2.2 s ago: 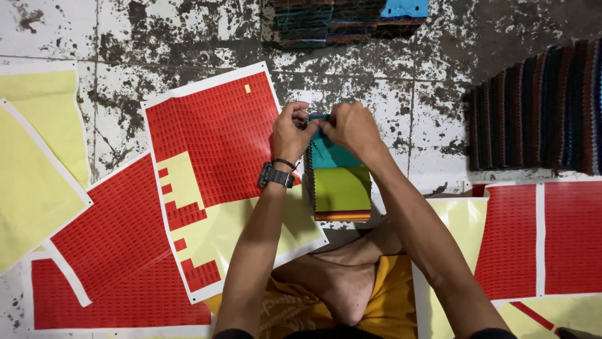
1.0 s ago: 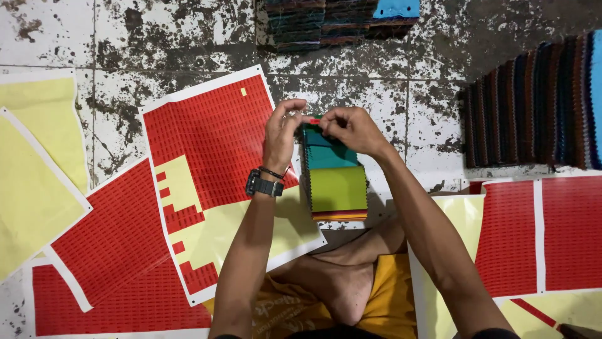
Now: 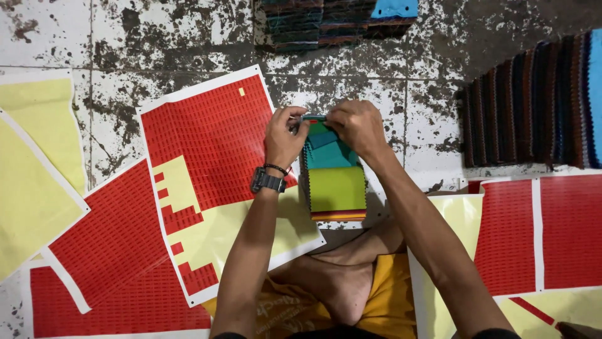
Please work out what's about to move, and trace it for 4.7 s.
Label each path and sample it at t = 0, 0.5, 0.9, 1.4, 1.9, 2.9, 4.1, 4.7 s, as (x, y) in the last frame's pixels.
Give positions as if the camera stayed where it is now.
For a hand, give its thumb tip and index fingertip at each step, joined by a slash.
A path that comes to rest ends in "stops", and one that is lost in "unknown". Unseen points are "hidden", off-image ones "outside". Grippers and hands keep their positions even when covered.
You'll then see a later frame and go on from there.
partly used red sticker sheet: (222, 181) (222, 181) (222, 181) (222, 181) (222, 181) (225, 215) (219, 219) (219, 222)
left hand: (306, 124)/(305, 112) (304, 132)/(311, 123) (304, 146)/(308, 123) (299, 123)/(314, 123) (308, 127)/(315, 124) (239, 268)/(237, 253) (279, 279)/(270, 261) (289, 277)/(288, 260)
right hand: (328, 117)/(331, 119) (350, 160)/(323, 120) (339, 141)/(326, 113) (345, 158)/(338, 156) (349, 166)/(335, 165) (268, 296)/(264, 282) (285, 271)/(285, 245) (288, 264)/(281, 240)

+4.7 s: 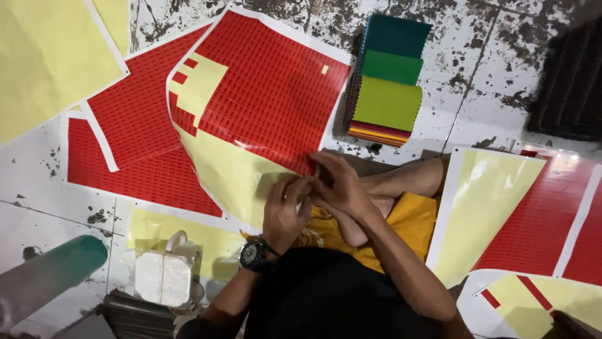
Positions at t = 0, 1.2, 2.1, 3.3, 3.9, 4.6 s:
partly used red sticker sheet: (252, 124) (256, 117) (261, 122) (260, 116) stops
small red sticker: hidden hidden hidden (272, 157) (257, 157) (249, 150)
left hand: (308, 194)/(312, 175) (308, 185)/(302, 172) (305, 184)/(279, 158) (298, 180)/(264, 154) (280, 174)/(252, 156) (281, 170)/(250, 152)
right hand: (311, 182)/(310, 157) (309, 172)/(314, 167) (311, 188)/(308, 180) (310, 182)/(303, 169) (284, 168)/(291, 152) (287, 166)/(291, 150)

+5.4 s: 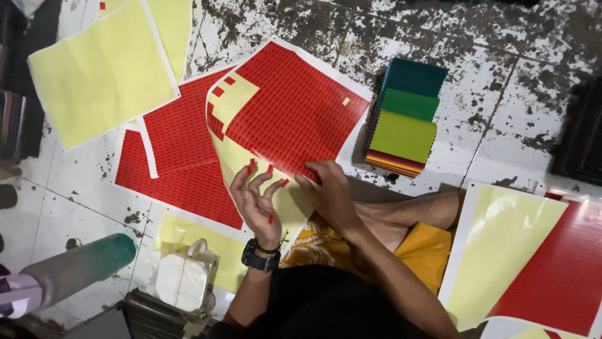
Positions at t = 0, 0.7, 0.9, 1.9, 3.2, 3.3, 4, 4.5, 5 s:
fabric swatch book: (407, 117) (407, 117) (407, 117) (407, 117) (408, 134) stops
small red sticker: (252, 166) (256, 163) (258, 164) (398, 106) (404, 76) (404, 76) hidden hidden hidden
small red sticker: (270, 169) (272, 167) (274, 167) (403, 78) hidden hidden (382, 62) (400, 73) hidden
left hand: (247, 189)/(245, 166) (248, 188)/(250, 168) (249, 187)/(253, 166) (379, 86)/(403, 103) (385, 79)/(395, 76) (385, 78)/(394, 75) (367, 73)/(385, 49) (373, 77)/(389, 48) (379, 75)/(393, 74)
right hand: (297, 180)/(306, 167) (297, 182)/(304, 176) (297, 184)/(302, 182) (422, 115)/(422, 104) (407, 81)/(405, 82) (410, 87)/(410, 84) (407, 95)/(409, 91) (406, 78)/(404, 79) (405, 88)/(407, 83)

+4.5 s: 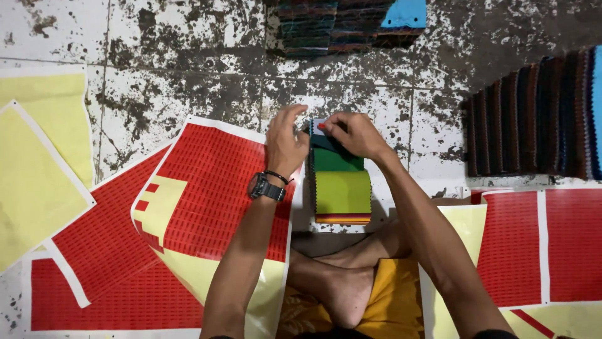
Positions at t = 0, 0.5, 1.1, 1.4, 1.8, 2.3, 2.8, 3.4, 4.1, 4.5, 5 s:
small red sticker: hidden hidden (309, 126) (319, 134) (323, 126) (322, 125) (321, 124) (321, 124) hidden hidden hidden
left hand: (299, 134)/(307, 108) (303, 129)/(314, 126) (293, 129)/(304, 110) (305, 132)/(318, 114) (296, 133)/(308, 126) (312, 130)/(319, 127) (289, 127)/(303, 112) (295, 121)/(307, 106) (298, 119)/(306, 105) (302, 126)/(313, 110) (306, 130)/(318, 127)
right hand: (329, 130)/(327, 131) (327, 134)/(327, 129) (333, 141)/(333, 135) (328, 137)/(325, 136) (330, 130)/(329, 132) (337, 126)/(334, 113) (333, 123)/(335, 119) (335, 139)/(334, 133) (332, 141)/(333, 134) (331, 135)/(326, 134) (328, 133)/(328, 133)

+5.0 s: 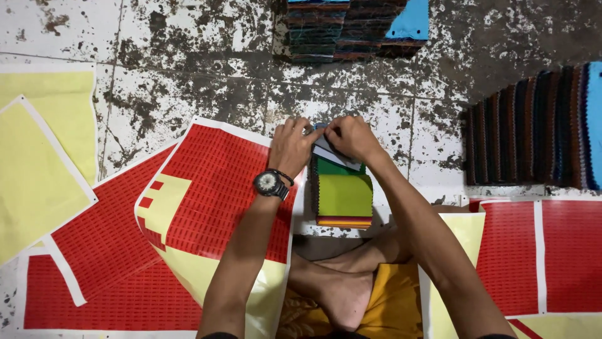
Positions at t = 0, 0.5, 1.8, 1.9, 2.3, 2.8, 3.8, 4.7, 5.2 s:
left hand: (308, 133)/(319, 131) (301, 137)/(314, 125) (307, 134)/(316, 130) (310, 133)/(317, 132) (308, 134)/(313, 134) (307, 113)/(319, 104) (309, 133)/(318, 129) (313, 128)/(322, 129) (312, 132)/(320, 133)
right hand: (329, 136)/(329, 137) (335, 128)/(336, 132) (327, 135)/(325, 134) (328, 134)/(327, 133) (334, 129)/(333, 126) (328, 150)/(324, 144) (328, 135)/(328, 134) (346, 149)/(346, 142) (339, 161)/(335, 150)

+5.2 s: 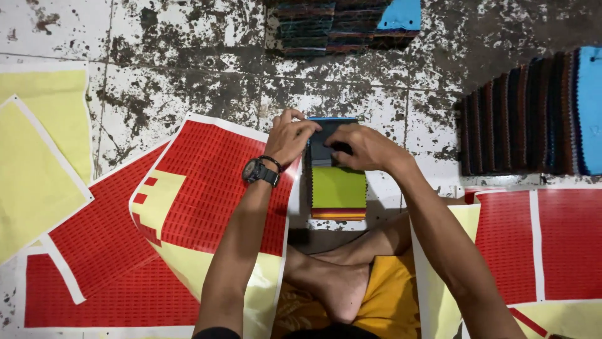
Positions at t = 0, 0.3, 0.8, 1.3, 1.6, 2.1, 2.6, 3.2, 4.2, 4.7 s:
partly used red sticker sheet: (214, 217) (214, 217) (214, 217) (214, 217) (226, 218) (225, 212) (225, 214) (223, 220) (225, 213) (226, 210)
left hand: (308, 128)/(317, 129) (315, 139)/(319, 130) (318, 153)/(320, 148) (247, 194)/(252, 181) (250, 262)/(236, 246) (252, 259)/(245, 250) (242, 259)/(238, 252) (257, 254)/(255, 247) (242, 251)/(238, 246) (240, 250)/(237, 245)
right hand: (336, 156)/(332, 146) (340, 148)/(335, 139) (341, 156)/(338, 149) (292, 197)/(282, 186) (255, 250)/(260, 229) (257, 246)/(259, 236) (258, 260)/(247, 242) (287, 272)/(251, 249) (258, 237)/(260, 232) (257, 235)/(259, 229)

